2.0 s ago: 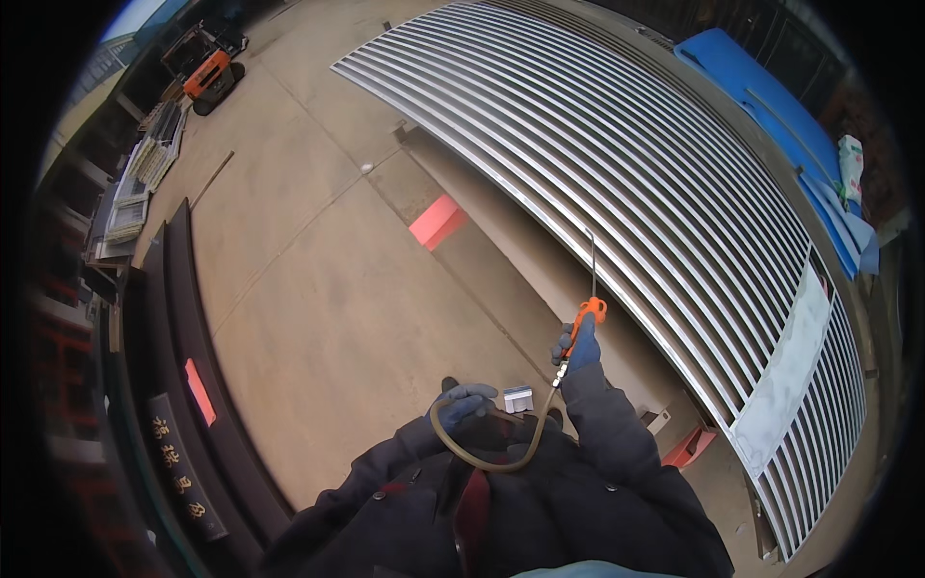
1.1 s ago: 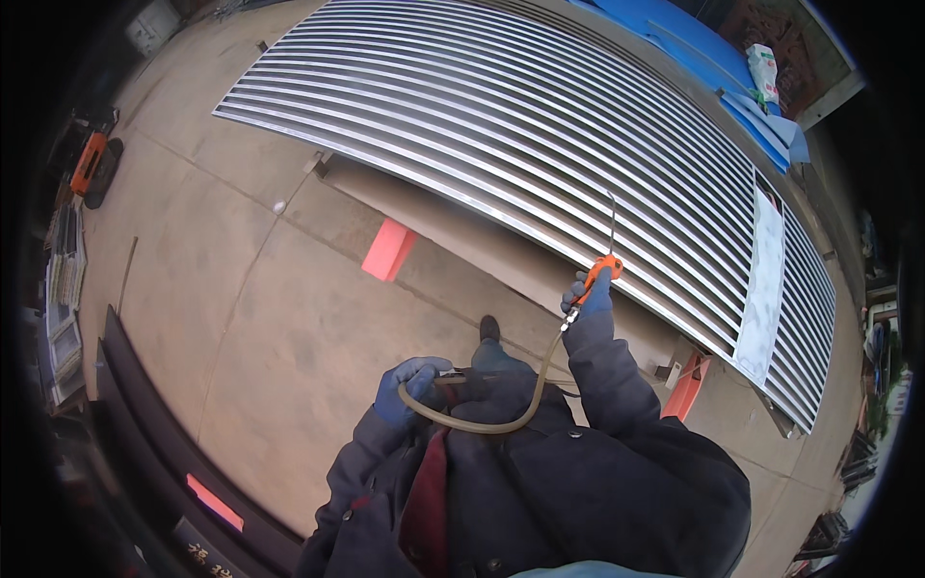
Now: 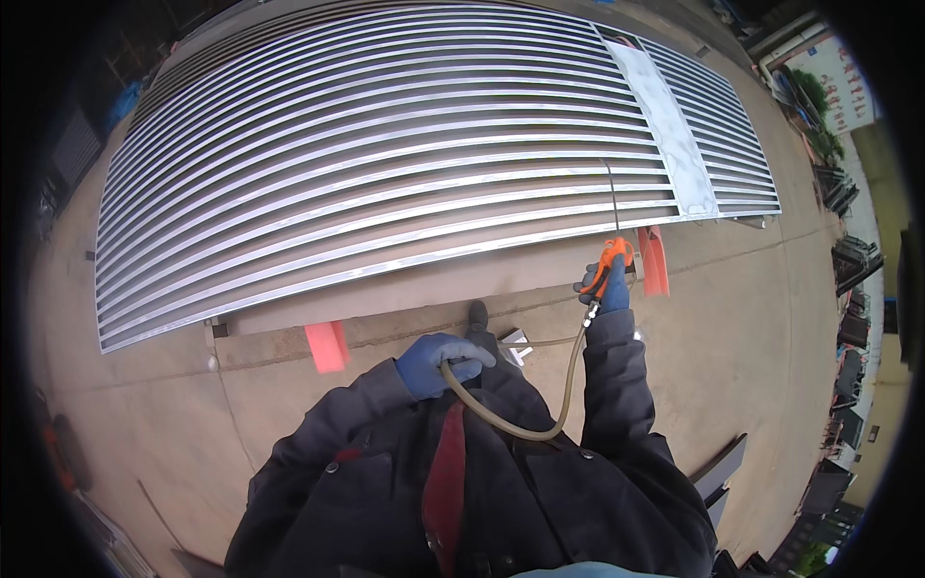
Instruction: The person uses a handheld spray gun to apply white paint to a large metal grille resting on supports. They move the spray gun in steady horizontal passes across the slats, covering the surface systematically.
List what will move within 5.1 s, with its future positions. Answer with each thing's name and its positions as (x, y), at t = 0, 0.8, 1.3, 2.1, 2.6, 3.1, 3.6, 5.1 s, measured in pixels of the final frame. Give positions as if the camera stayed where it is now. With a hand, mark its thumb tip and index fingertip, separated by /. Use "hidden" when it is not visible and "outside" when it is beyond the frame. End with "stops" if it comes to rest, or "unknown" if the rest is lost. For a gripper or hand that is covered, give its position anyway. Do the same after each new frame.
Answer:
orange spray gun with thin nozzle: (614, 253) (624, 176) (617, 139) (556, 66) (539, 40) (593, 46) (593, 50) (565, 44)
tan air hose: (546, 435) (611, 328) (602, 279) (562, 178) (538, 139) (536, 121) (551, 132) (547, 134)
left hand: (477, 370)/(486, 362) (538, 263)/(544, 255) (536, 255)/(543, 242) (473, 198)/(489, 200) (486, 185)/(495, 183) (494, 186)/(505, 187) (511, 196)/(521, 194) (510, 188)/(519, 199)
right hand: (622, 257)/(593, 268) (632, 175)/(605, 192) (626, 138)/(600, 150) (559, 61)/(541, 79) (542, 33)/(530, 51) (584, 39)/(575, 57) (586, 46)/(580, 68) (564, 39)/(552, 58)

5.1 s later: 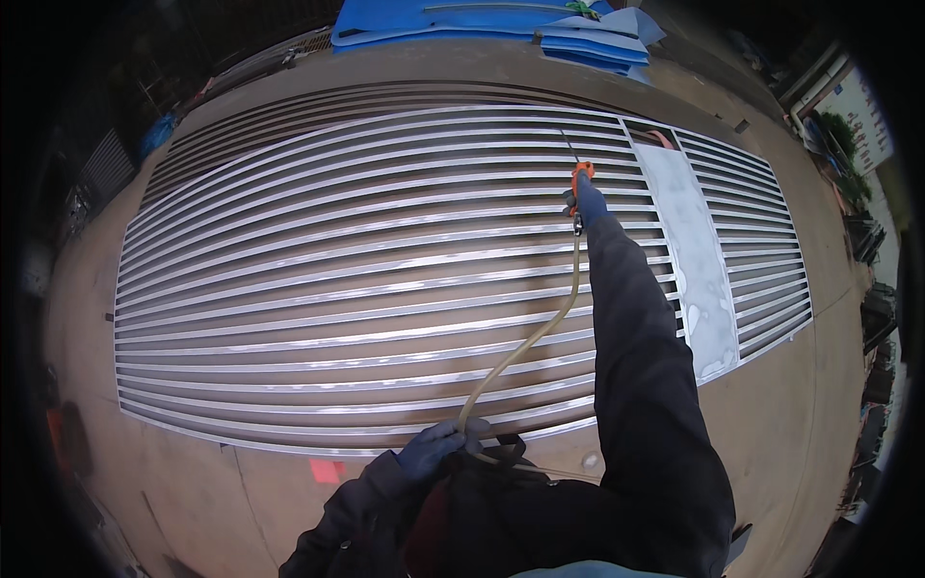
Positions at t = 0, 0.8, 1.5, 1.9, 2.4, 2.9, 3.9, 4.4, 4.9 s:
orange spray gun with thin nozzle: (581, 173) (488, 263) (431, 359) (379, 427) (394, 462) (433, 493) (291, 520) (213, 497) (187, 467)
tan air hose: (533, 338) (505, 446) (474, 518) (431, 556) outside outside outside outside (243, 573)
left hand: (465, 440)/(477, 443) (442, 478)/(450, 465) (397, 505)/(402, 488) (362, 525)/(368, 507) (354, 544)/(357, 527) (376, 568)/(381, 554) outside outside/(249, 576) (207, 551)/(213, 546)
right hand: (581, 167)/(565, 191) (490, 269)/(472, 292) (426, 370)/(427, 384) (377, 440)/(387, 449) (387, 473)/(392, 479) (427, 503)/(426, 505) (290, 526)/(300, 529) (214, 503)/(225, 509) (188, 473)/(199, 481)

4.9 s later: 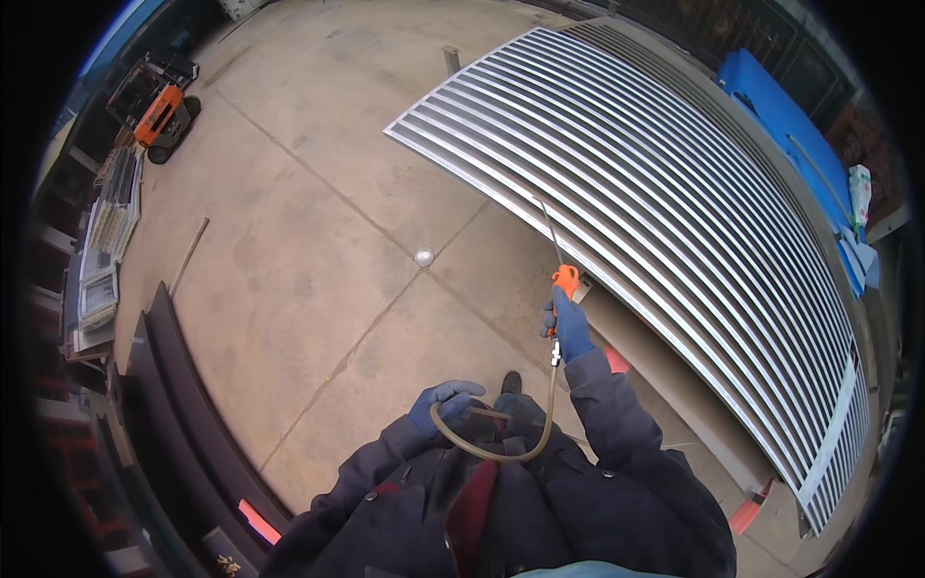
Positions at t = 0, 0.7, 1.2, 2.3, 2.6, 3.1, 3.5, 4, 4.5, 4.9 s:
orange spray gun with thin nozzle: (564, 282) (625, 333) (723, 416) (701, 309) (695, 287) (685, 244) (693, 227) (713, 194) (779, 261) (796, 346)
tan air hose: (513, 458) (505, 454) (590, 479) (641, 438) (637, 414) (619, 360) (638, 329) (678, 278) (709, 301) (729, 348)
left hand: (468, 395)/(479, 393) (487, 348)/(501, 348) (574, 393)/(587, 392) (617, 362)/(635, 362) (602, 324)/(616, 326) (557, 274)/(582, 276) (569, 253)/(593, 255) (618, 253)/(627, 256) (653, 269)/(658, 271) (698, 307)/(706, 305)
right hand: (560, 288)/(549, 306) (628, 336)/(610, 348) (730, 422)/(709, 410) (712, 314)/(691, 316) (705, 287)/(685, 288) (689, 242)/(667, 248) (702, 226)/(685, 227) (727, 192)/(708, 196) (788, 263)/(769, 257) (806, 341)/(794, 341)

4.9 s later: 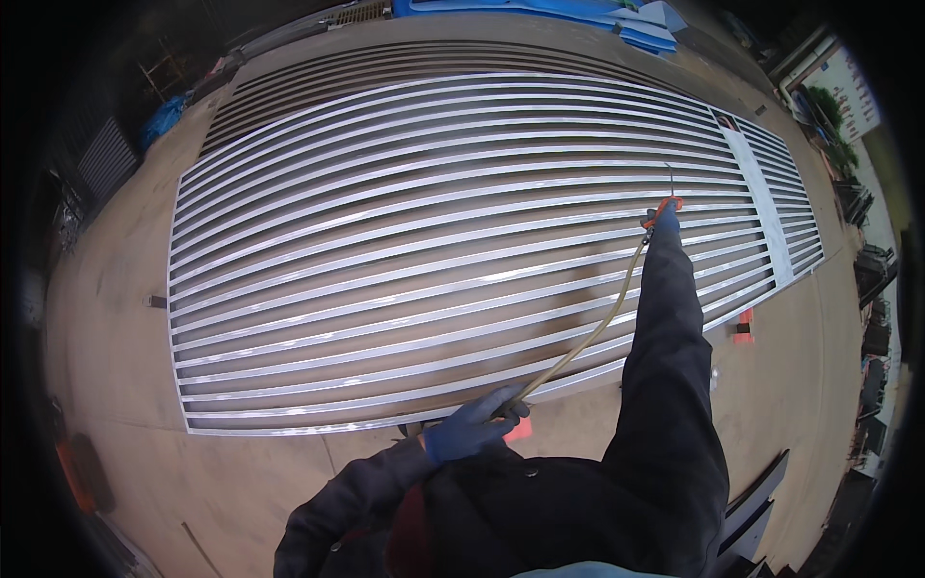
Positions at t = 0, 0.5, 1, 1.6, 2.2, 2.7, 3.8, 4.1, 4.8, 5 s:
orange spray gun with thin nozzle: (668, 207) (637, 188) (493, 132) (432, 126) (433, 190) (389, 223) (249, 382) (235, 385) (228, 398) (250, 418)
tan air hose: (594, 334) (588, 339) (498, 300) (434, 289) (489, 358) (469, 392) (337, 539) (320, 523) (314, 526) (340, 553)
left hand: (510, 425)/(523, 388) (488, 422)/(503, 407) (429, 409)/(445, 390) (395, 409)/(412, 400) (391, 437)/(410, 418) (374, 465)/(391, 441) (274, 561)/(275, 546) (276, 566)/(281, 552) outside/(286, 561) outside/(291, 572)
right hand: (676, 195)/(662, 201) (640, 179)/(624, 181) (502, 120)/(489, 133) (422, 121)/(416, 139) (435, 185)/(424, 208) (392, 214)/(385, 229) (244, 384)/(255, 389) (227, 385)/(240, 393) (220, 398)/(229, 400) (245, 420)/(253, 422)

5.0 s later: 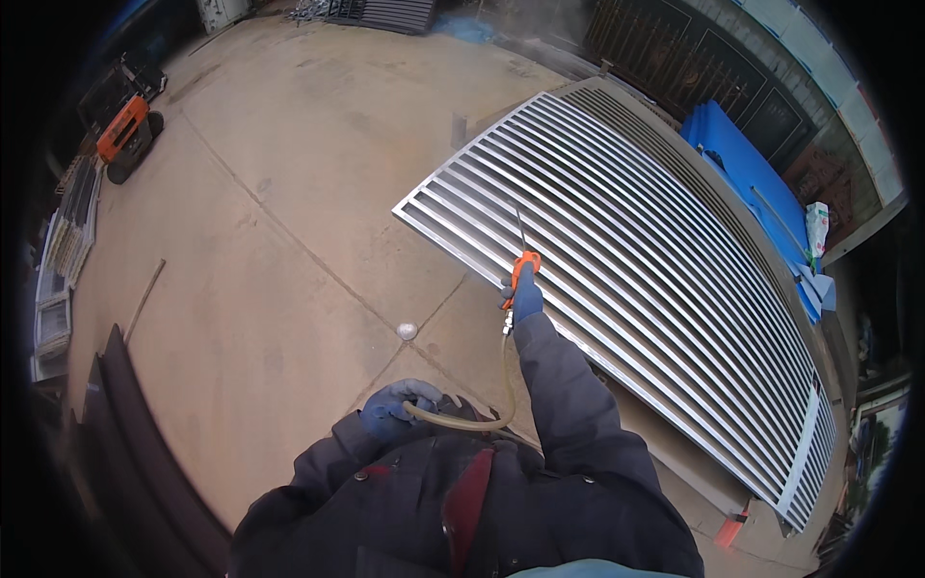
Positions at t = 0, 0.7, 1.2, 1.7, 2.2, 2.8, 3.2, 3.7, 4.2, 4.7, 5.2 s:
orange spray gun with thin nozzle: (525, 264) (501, 295) (455, 306) (448, 296) (465, 298) (509, 318) (493, 309) (531, 306) (606, 343) (585, 305) (475, 260)
tan air hose: (500, 423) (467, 463) (396, 464) (383, 460) (395, 459) (416, 462) (472, 479) (512, 465) (540, 496) (507, 462) (508, 426)
left hand: (410, 418)/(438, 398) (378, 518)/(403, 496) (320, 533)/(344, 518) (316, 530)/(337, 517) (325, 528)/(348, 515) (344, 530)/(371, 519) (388, 527)/(417, 507) (431, 505)/(457, 484) (453, 484)/(482, 473) (404, 446)/(441, 441) (416, 416)/(448, 408)
right hand: (529, 260)/(510, 269) (507, 289)/(485, 303) (463, 300)/(442, 308) (455, 290)/(430, 302) (468, 298)/(450, 303) (508, 312)/(486, 318) (512, 309)/(489, 318) (541, 308)/(519, 315) (627, 352)/(603, 350) (592, 304)/(572, 303) (478, 260)/(460, 282)

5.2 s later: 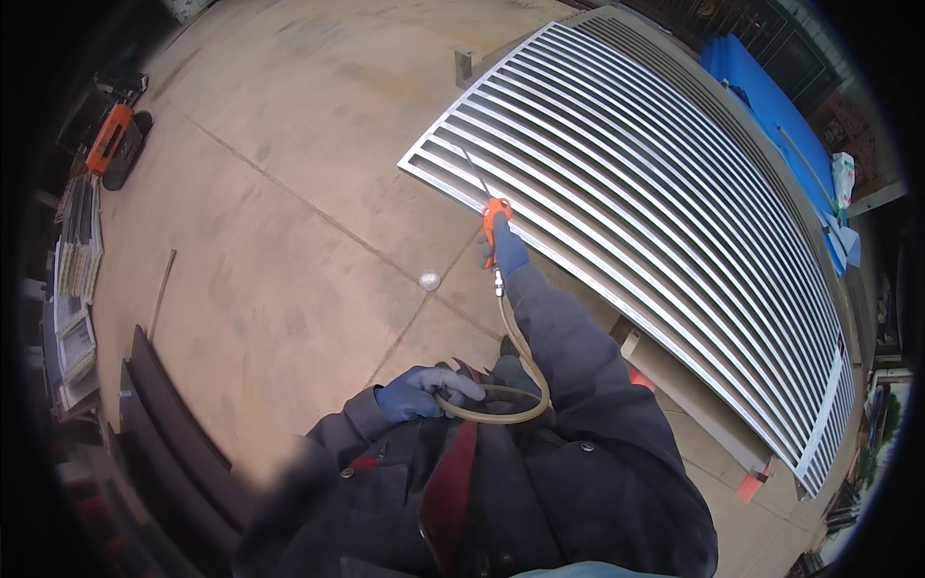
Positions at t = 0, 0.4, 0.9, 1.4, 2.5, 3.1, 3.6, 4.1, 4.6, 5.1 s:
orange spray gun with thin nozzle: (496, 214) (562, 181) (580, 160) (573, 127) (608, 100) (587, 78) (604, 70) (589, 53) (623, 63) (665, 106)
tan air hose: (542, 403) (567, 335) (587, 294) (547, 239) (578, 193) (581, 156) (575, 128) (584, 114) (593, 121) (643, 165)
left hand: (444, 412)/(478, 393) (493, 379)/(515, 349) (537, 354)/(555, 327) (535, 346)/(546, 315) (542, 275)/(552, 271) (532, 188)/(549, 193) (548, 146)/(561, 149) (558, 121)/(568, 127) (567, 128)/(573, 132) (601, 166)/(610, 172)
right hand: (499, 214)/(482, 238) (575, 173)/(555, 182) (591, 153)/(570, 163) (571, 117)/(550, 129) (612, 92)/(598, 99) (596, 71)/(584, 77) (605, 60)/(594, 66) (600, 44)/(589, 49) (633, 59)/(620, 63) (672, 101)/(660, 105)

